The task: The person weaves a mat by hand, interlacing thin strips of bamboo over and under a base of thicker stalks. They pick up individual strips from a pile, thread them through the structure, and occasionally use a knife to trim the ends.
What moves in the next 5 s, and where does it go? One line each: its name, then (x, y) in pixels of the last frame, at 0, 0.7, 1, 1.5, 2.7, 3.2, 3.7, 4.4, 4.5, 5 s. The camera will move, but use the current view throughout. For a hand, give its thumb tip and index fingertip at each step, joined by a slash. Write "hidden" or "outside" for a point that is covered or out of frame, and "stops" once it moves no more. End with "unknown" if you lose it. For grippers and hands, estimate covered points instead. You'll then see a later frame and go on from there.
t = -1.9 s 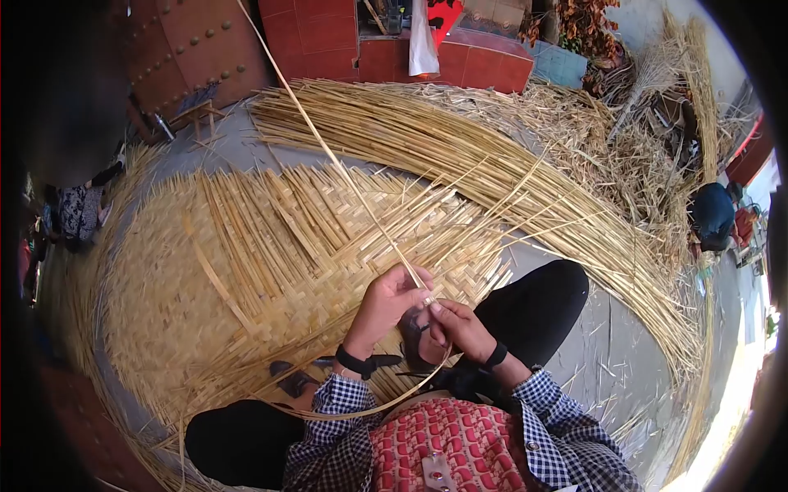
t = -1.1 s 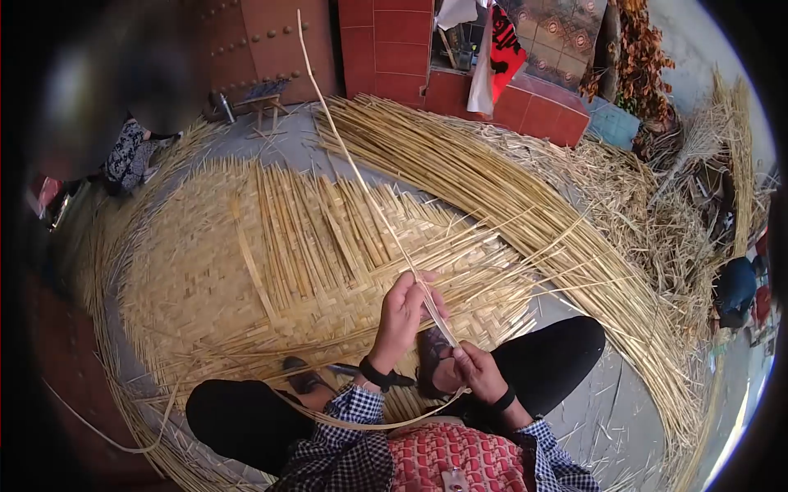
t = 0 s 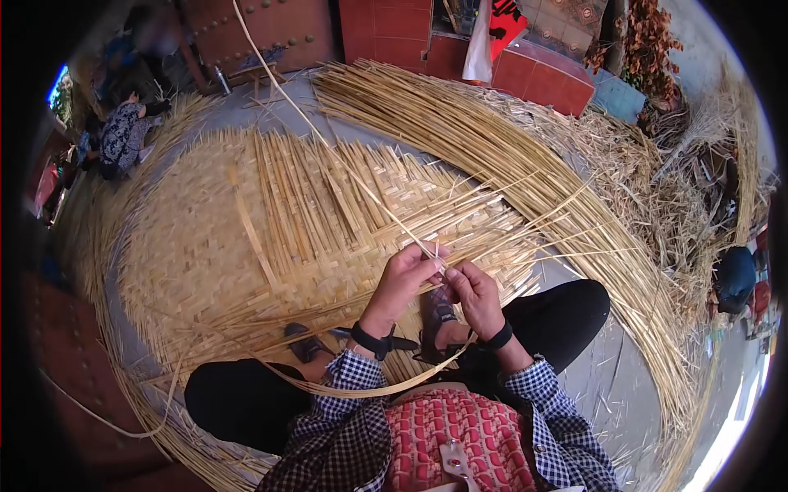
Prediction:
long thin bamboo strip: (443, 271) (434, 274) (433, 281) (439, 272) (404, 252) (403, 247) (409, 251) (405, 249) (403, 247) (395, 282)
left hand: (441, 263)/(447, 253) (401, 242)/(413, 234) (381, 236)/(389, 227) (425, 261)/(432, 251) (399, 253)/(398, 247) (400, 252)/(400, 239) (396, 248)/(402, 240) (400, 251)/(406, 238) (401, 250)/(407, 240) (358, 247)/(370, 259)
right hand: (451, 271)/(449, 285) (444, 283)/(447, 290) (445, 289)/(446, 296) (450, 275)/(447, 284) (416, 246)/(418, 243) (413, 248)/(418, 249) (415, 248)/(422, 249) (410, 254)/(414, 260) (410, 254)/(416, 259) (401, 292)/(407, 288)

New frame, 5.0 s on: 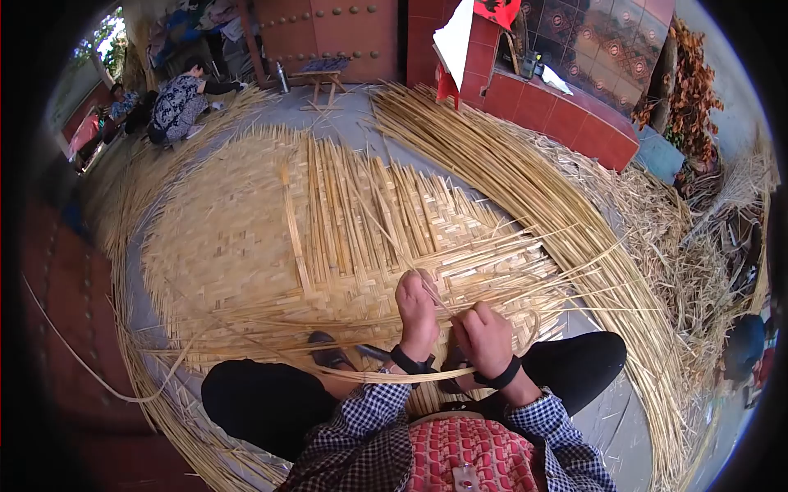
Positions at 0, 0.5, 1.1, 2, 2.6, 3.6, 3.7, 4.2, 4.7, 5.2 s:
long thin bamboo strip: (448, 312) (474, 337) (504, 320) (488, 307) (470, 302) (450, 295) (448, 293) (449, 293) (450, 285) (442, 288)
left hand: (417, 273)/(427, 287) (351, 254)/(362, 266) (498, 313)/(494, 304) (478, 289)/(472, 277) (466, 292)/(460, 280) (456, 300)/(453, 290) (453, 298)/(448, 290) (448, 288)/(445, 282) (437, 281)/(440, 271) (441, 284)/(441, 276)
right hand: (452, 323)/(459, 320) (494, 348)/(501, 344) (514, 320)/(513, 325) (492, 321)/(493, 315) (475, 316)/(476, 304) (457, 303)/(462, 305) (451, 306)/(457, 307) (462, 311)/(461, 307) (468, 305)/(462, 272) (463, 305)/(456, 271)

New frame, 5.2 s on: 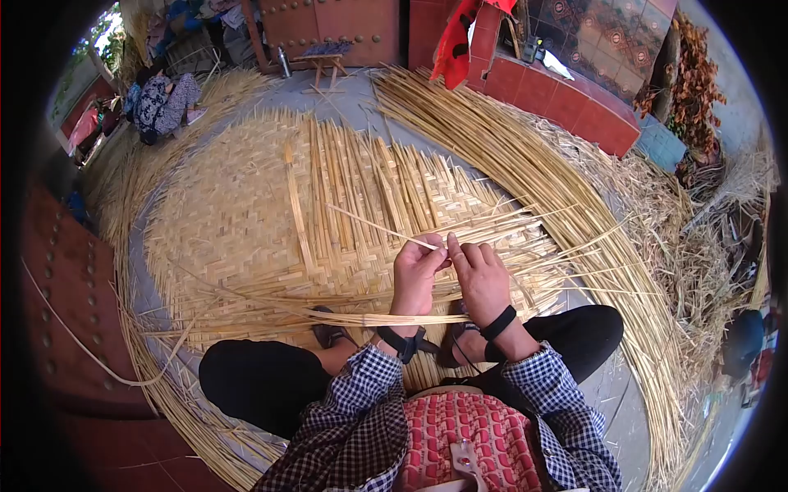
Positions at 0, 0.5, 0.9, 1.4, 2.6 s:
long thin bamboo strip: (441, 251) (434, 256) (437, 312) (402, 327) (371, 213)
left hand: (440, 248)/(441, 240) (400, 240)/(413, 238) (323, 241)/(332, 238) (340, 252)/(357, 249) (306, 226)/(306, 229)
right hand: (462, 268)/(455, 234) (463, 277)/(452, 243) (505, 245)/(502, 211) (422, 336)/(422, 332) (379, 231)/(378, 234)

